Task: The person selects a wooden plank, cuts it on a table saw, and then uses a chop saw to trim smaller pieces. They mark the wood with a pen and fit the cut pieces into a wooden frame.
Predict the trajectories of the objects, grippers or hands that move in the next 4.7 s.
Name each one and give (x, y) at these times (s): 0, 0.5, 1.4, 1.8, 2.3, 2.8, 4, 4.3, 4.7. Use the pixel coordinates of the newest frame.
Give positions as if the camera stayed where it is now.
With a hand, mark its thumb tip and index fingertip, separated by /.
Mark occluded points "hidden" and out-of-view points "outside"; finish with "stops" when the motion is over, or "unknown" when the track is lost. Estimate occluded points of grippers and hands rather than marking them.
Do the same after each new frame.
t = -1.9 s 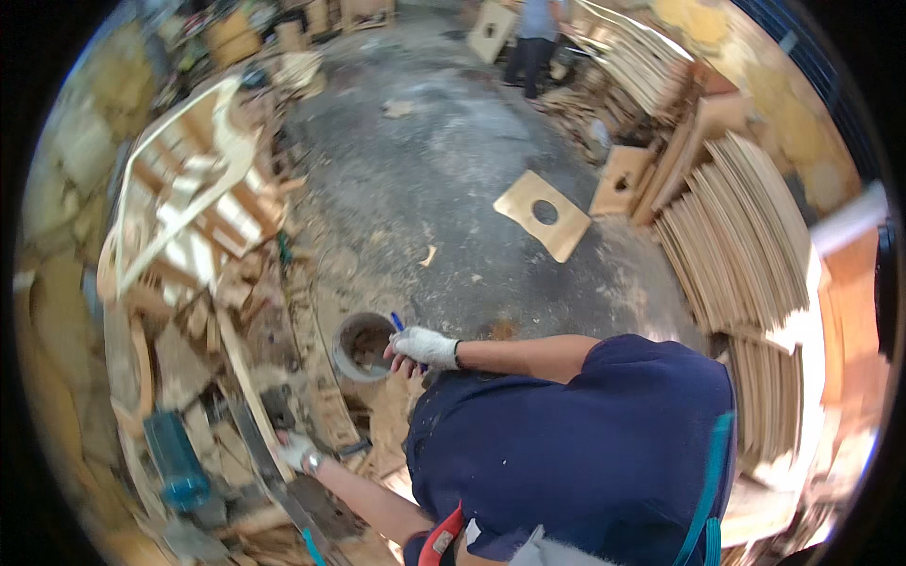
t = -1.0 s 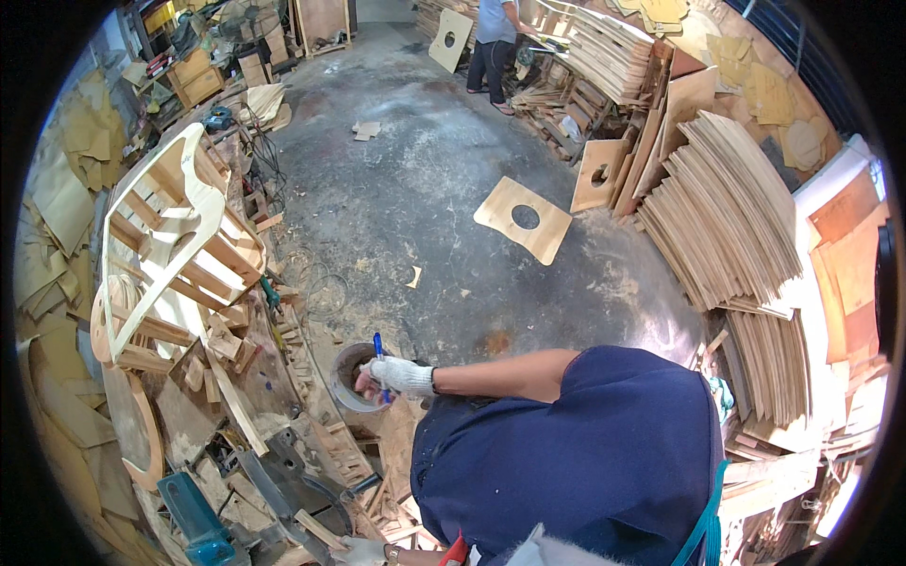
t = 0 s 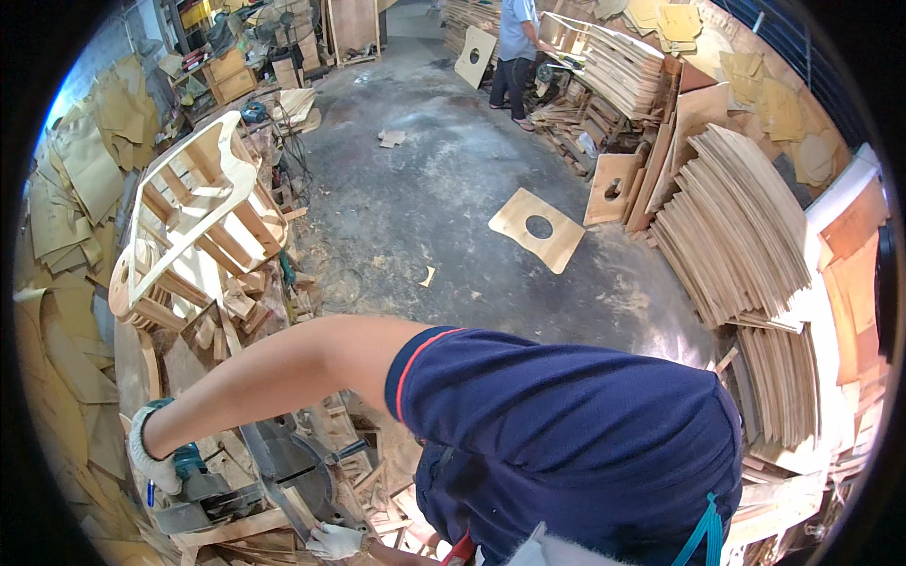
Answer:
short wooden block: (302, 509) (304, 504) (300, 490) stops
blue marker pen: (150, 492) (151, 474) (257, 392) (268, 387) (274, 385) (286, 377) (297, 381) (306, 376) (320, 376)
teal and grey chop saw: (198, 498) (206, 491) (249, 467) (256, 463) (257, 462) (261, 454) (266, 449) (273, 445) (277, 438)
left hand: (310, 518)/(304, 523) (316, 510)/(309, 513) (318, 502)/(313, 507) stops
right hand: (176, 494)/(166, 478) (187, 462)/(181, 451) (284, 421)/(276, 414) (291, 415)/(283, 409) (296, 413)/(287, 406) (305, 407)/(294, 401) (313, 412)/(297, 404) (320, 411)/(307, 399) (327, 408)/(314, 396)

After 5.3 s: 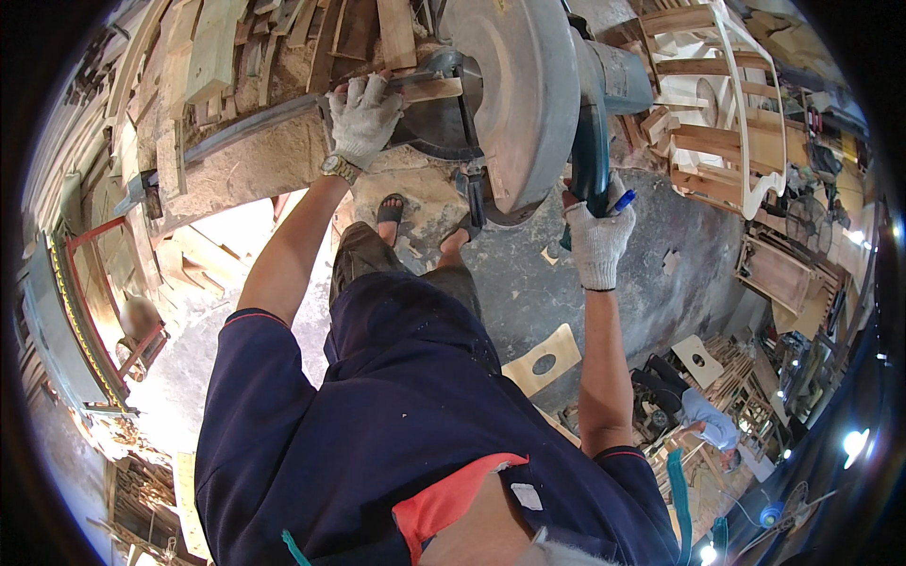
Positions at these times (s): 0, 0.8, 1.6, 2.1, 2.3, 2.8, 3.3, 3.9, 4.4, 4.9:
short wooden block: (425, 91) (427, 91) (410, 94) (398, 100) (399, 111) (509, 218) (627, 249) (686, 261) (697, 315) (712, 300)
blue marker pen: (621, 202) (611, 212) (572, 211) outside (740, 65) (538, 367) (576, 337) (587, 353) (594, 362) (646, 369)
teal and grey chop saw: (538, 99) (534, 102) (516, 86) (607, 6) (608, 48) stops
left hand: (397, 110)/(395, 99) (397, 115)/(397, 102) (390, 110)/(385, 89) (393, 120)/(376, 89) (416, 142)/(405, 111) (541, 231)/(541, 205) (619, 260)/(621, 238) (683, 272)/(687, 249) (694, 320)/(690, 313) (712, 303)/(704, 302)
right hand: (571, 195)/(582, 178) (559, 196)/(574, 189) (537, 202)/(555, 180) (666, 20)/(646, 19) (708, 86)/(681, 81) (533, 368)/(521, 369) (577, 341)/(566, 339) (564, 351)/(552, 349) (601, 356)/(590, 352) (652, 369)/(639, 364)

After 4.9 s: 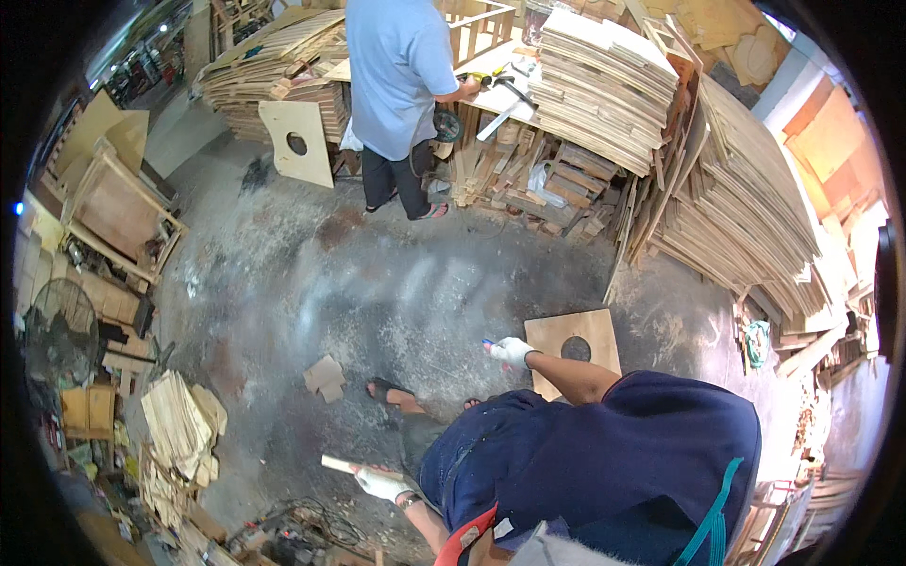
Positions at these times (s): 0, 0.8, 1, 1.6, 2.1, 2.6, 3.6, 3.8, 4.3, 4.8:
short wooden block: (347, 467) (230, 271) (252, 257) (249, 236) (247, 216) (252, 318) (424, 527) (461, 525) (565, 517) outside
blue marker pen: (488, 344) (427, 323) (419, 293) (397, 212) (360, 226) (318, 242) (387, 513) (420, 526) outside outside
left hand: (349, 468)/(363, 465) (232, 268)/(237, 280) (261, 255)/(260, 261) (261, 237)/(264, 242) (260, 218)/(265, 218) (257, 313)/(263, 323) (401, 516)/(397, 512) (440, 520)/(437, 522) (559, 530)/(555, 529) outside
right hand: (484, 347)/(495, 356) (420, 324)/(433, 330) (418, 320)/(431, 327) (397, 212)/(404, 220) (406, 270)/(416, 275) (310, 249)/(328, 255) (389, 514)/(383, 501) (418, 528)/(418, 517) outside outside

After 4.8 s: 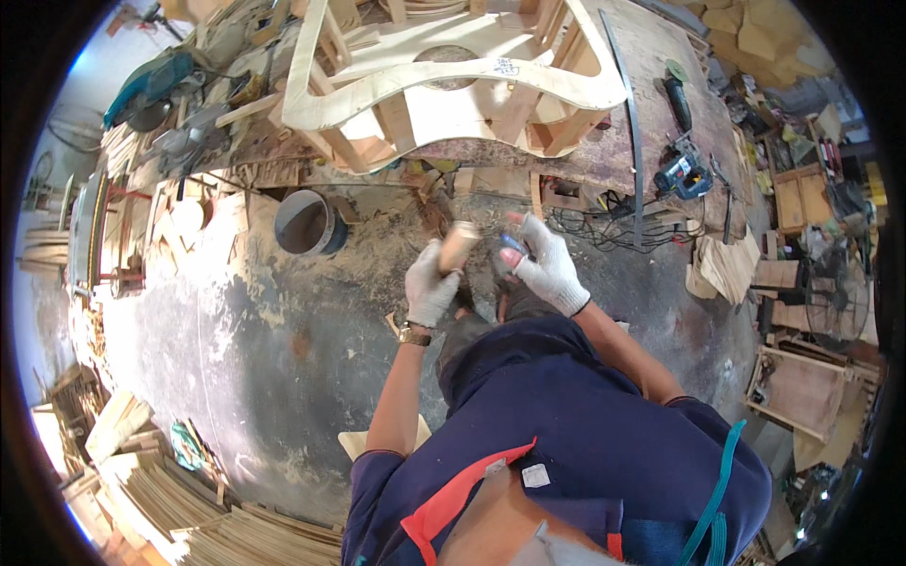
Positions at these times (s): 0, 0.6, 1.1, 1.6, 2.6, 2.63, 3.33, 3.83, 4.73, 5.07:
short wooden block: (457, 246) (470, 153) (474, 105) (483, 107) (465, 106) (465, 106) (468, 108) (467, 107) (467, 96) (461, 93)
blue marker pen: (512, 243) (537, 146) (524, 111) (517, 125) (507, 117) (508, 116) (513, 118) (512, 115) (519, 101) (479, 80)
left hand: (453, 268)/(443, 252) (453, 177)/(450, 191) (436, 114)/(445, 114) (453, 105)/(456, 109) (441, 105)/(440, 110) (441, 105)/(441, 110) (437, 103)/(439, 107) (437, 101)/(438, 105) (445, 97)/(441, 104) (445, 94)/(445, 102)
right hand: (502, 251)/(509, 235) (522, 151)/(517, 159) (515, 110)/(520, 106) (502, 120)/(502, 134) (486, 114)/(482, 133) (488, 113)/(482, 129) (493, 115)/(487, 115) (493, 111)/(486, 113) (499, 105)/(498, 91) (485, 97)/(478, 65)

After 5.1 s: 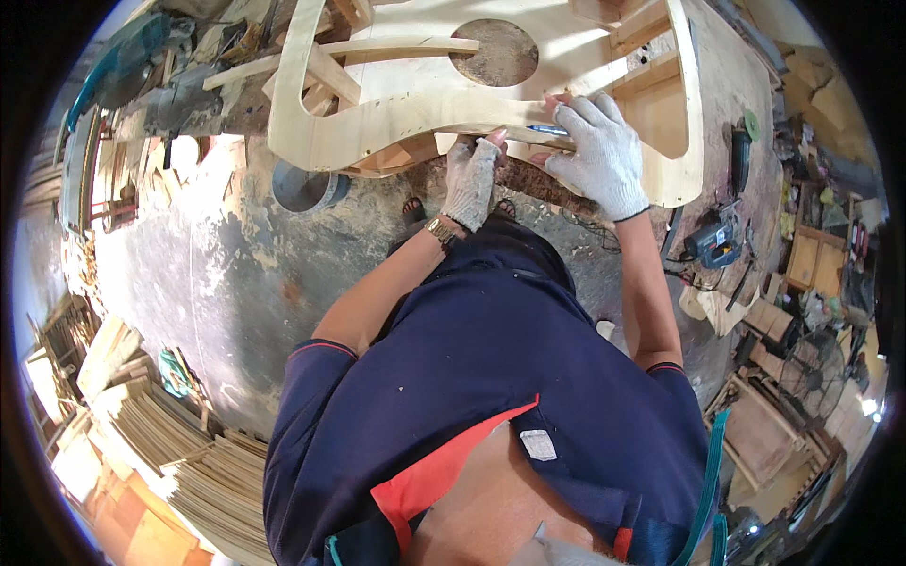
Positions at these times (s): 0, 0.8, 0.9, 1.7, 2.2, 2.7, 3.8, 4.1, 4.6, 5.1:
short wooden block: (521, 137) (505, 130) (506, 129) (514, 129) (519, 131) (525, 138) (522, 135) (521, 134) (509, 133) (463, 129)
blue marker pen: (549, 130) (544, 109) (545, 109) (543, 109) (547, 110) (548, 90) (539, 87) (549, 81) (595, 52) (504, 129)
left hand: (500, 130)/(497, 135) (503, 129)/(507, 135) (504, 129)/(507, 135) (501, 129)/(503, 138) (504, 130)/(506, 141) (495, 131)/(495, 138) (490, 131)/(491, 145) (493, 134)/(491, 144) (490, 151)/(497, 149) (493, 147)/(503, 136)
right hand: (550, 156)/(554, 109) (550, 139)/(531, 87) (548, 139)/(531, 87) (543, 139)/(531, 97) (543, 140)/(534, 97) (533, 133)/(537, 102) (531, 120)/(545, 112) (538, 105)/(537, 96) (568, 87)/(558, 61) (485, 134)/(479, 127)

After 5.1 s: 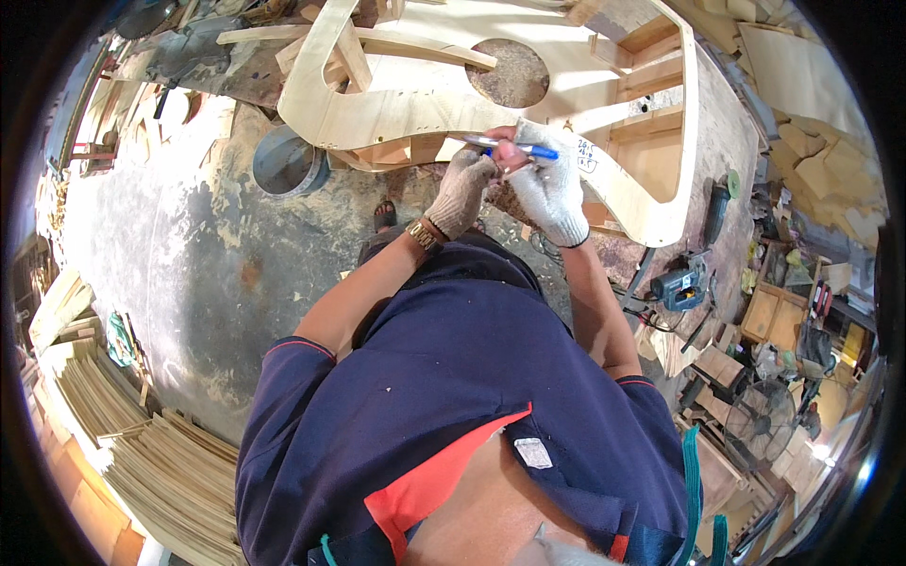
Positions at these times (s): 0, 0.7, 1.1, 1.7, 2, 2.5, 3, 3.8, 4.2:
short wooden block: (467, 139) (472, 142) (489, 145) (520, 158) (524, 159) (520, 159) (478, 158) (333, 261) (204, 316)
blue marker pen: (515, 146) (498, 147) (531, 164) (599, 201) (611, 208) (621, 209) (625, 203) (280, 258) (195, 310)
left hand: (493, 162)/(503, 153) (496, 153)/(500, 146) (485, 166)/(493, 153) (479, 169)/(478, 172) (483, 170)/(481, 173) (488, 152)/(481, 165) (478, 174)/(475, 167) (240, 263)/(251, 235) (177, 315)/(177, 294)
right hand: (497, 146)/(491, 139) (482, 153)/(484, 144) (519, 164)/(524, 161) (589, 202)/(593, 197) (602, 204)/(607, 207) (612, 201)/(614, 199) (620, 196)/(611, 191) (320, 260)/(328, 274) (186, 311)/(221, 317)

